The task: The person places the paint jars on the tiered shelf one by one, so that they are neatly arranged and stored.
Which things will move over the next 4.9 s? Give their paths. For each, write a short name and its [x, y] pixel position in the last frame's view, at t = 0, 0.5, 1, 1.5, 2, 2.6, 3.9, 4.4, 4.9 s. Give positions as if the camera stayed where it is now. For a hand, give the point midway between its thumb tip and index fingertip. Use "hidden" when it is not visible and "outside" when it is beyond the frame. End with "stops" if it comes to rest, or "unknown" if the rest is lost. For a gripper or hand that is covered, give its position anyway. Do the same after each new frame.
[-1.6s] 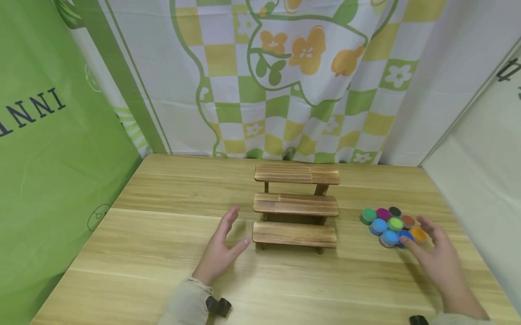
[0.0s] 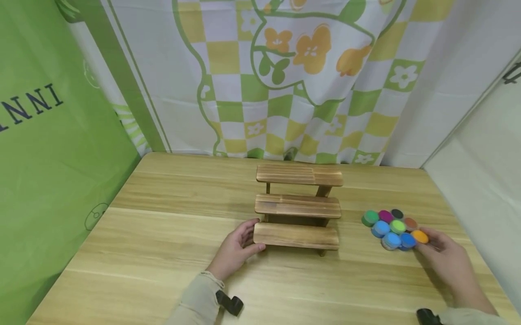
orange-lidded paint jar: [419, 237] [425, 234] [420, 231] [405, 228] [392, 224] [379, 217] [345, 194] [333, 189] [325, 183]
right hand: [417, 232] [424, 232] [419, 229] [403, 226] [392, 222] [378, 215] [346, 195] [334, 190] [325, 184]

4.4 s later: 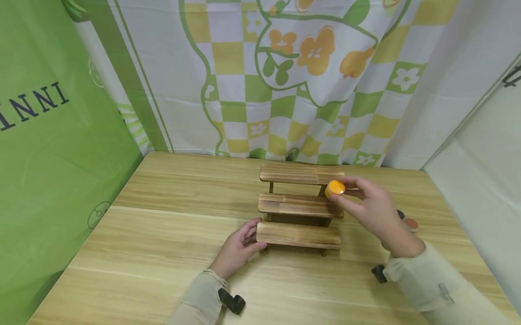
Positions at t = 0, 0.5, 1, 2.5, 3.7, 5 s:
orange-lidded paint jar: [335, 189] [328, 183] [317, 181] [283, 170] [274, 167] [274, 167]
right hand: [336, 190] [328, 184] [318, 181] [284, 172] [275, 167] [310, 180]

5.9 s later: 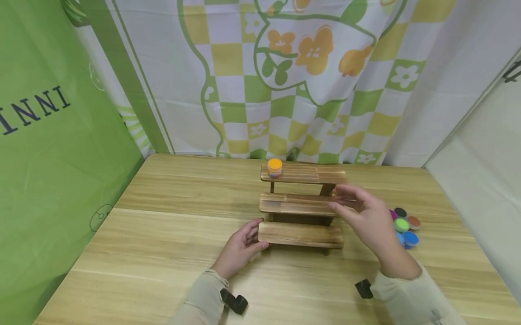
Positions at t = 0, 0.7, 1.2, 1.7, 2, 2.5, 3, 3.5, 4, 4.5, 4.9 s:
right hand: [335, 196] [363, 206] [377, 213] [386, 217] [392, 220] [406, 222] [412, 226] [413, 230] [410, 234] [411, 236] [415, 234]

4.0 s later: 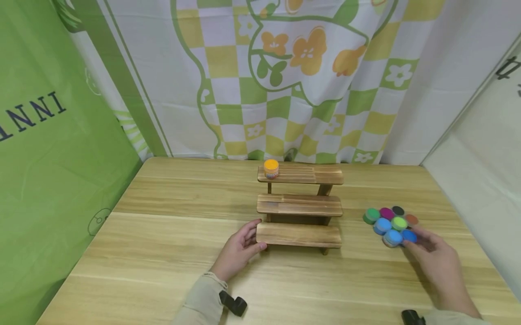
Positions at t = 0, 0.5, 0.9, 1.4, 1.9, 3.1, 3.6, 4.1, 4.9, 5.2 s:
dark blue paint jar: [409, 237] [410, 237] [413, 234] [412, 229] [401, 221] [372, 197] [362, 188] [354, 181] [337, 176] [336, 175]
right hand: [408, 232] [409, 234] [413, 232] [410, 227] [401, 219] [373, 195] [362, 187] [354, 179] [338, 174] [336, 174]

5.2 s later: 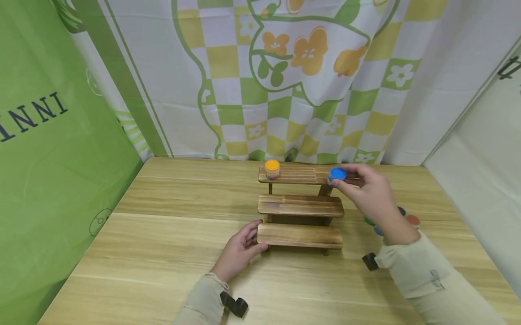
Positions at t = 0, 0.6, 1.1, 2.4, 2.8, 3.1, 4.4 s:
dark blue paint jar: [337, 176] [325, 173] [315, 172] [307, 170] stops
right hand: [337, 174] [326, 174] [317, 172] [309, 169] [309, 169] [309, 168] [314, 170]

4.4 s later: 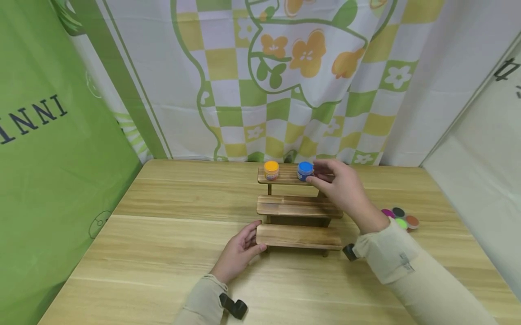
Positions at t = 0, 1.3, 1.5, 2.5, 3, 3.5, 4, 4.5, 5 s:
right hand: [313, 171] [338, 179] [342, 180] [378, 195] [391, 202] [402, 206] [410, 213] [410, 219] [411, 218]

